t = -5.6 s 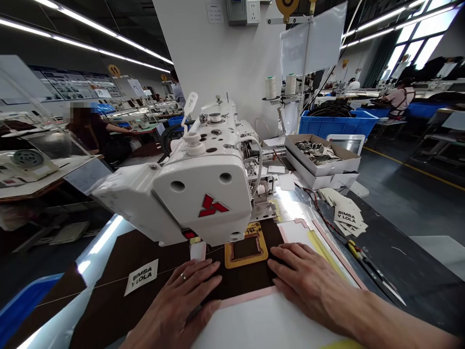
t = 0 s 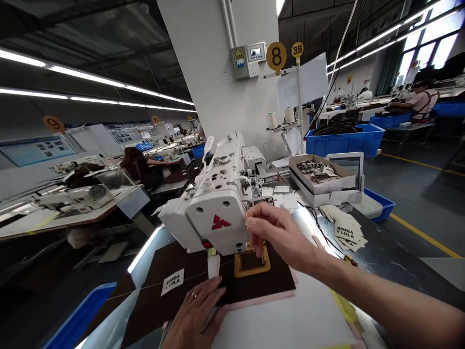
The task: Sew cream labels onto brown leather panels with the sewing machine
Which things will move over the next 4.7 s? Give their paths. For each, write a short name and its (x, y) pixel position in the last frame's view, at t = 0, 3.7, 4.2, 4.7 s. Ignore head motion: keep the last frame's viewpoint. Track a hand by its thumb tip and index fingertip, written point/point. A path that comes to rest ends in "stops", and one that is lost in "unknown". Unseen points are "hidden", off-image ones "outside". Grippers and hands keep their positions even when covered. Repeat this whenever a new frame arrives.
cream sewing thread: (246, 222) (264, 217) (246, 212) (281, 199)
right hand: (248, 221)/(246, 225) (276, 222)/(271, 229) (258, 211)/(255, 214) (289, 206)/(286, 216)

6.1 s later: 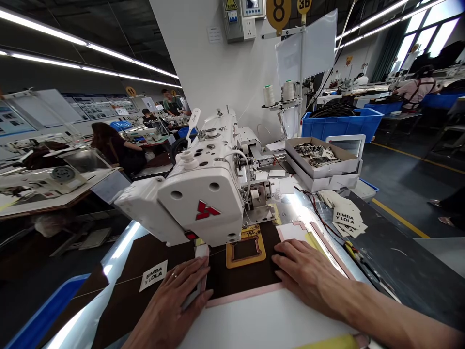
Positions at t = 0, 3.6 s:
brown leather panel: (244, 273) (265, 268)
right hand: (279, 270)/(271, 264) (287, 268)/(288, 271)

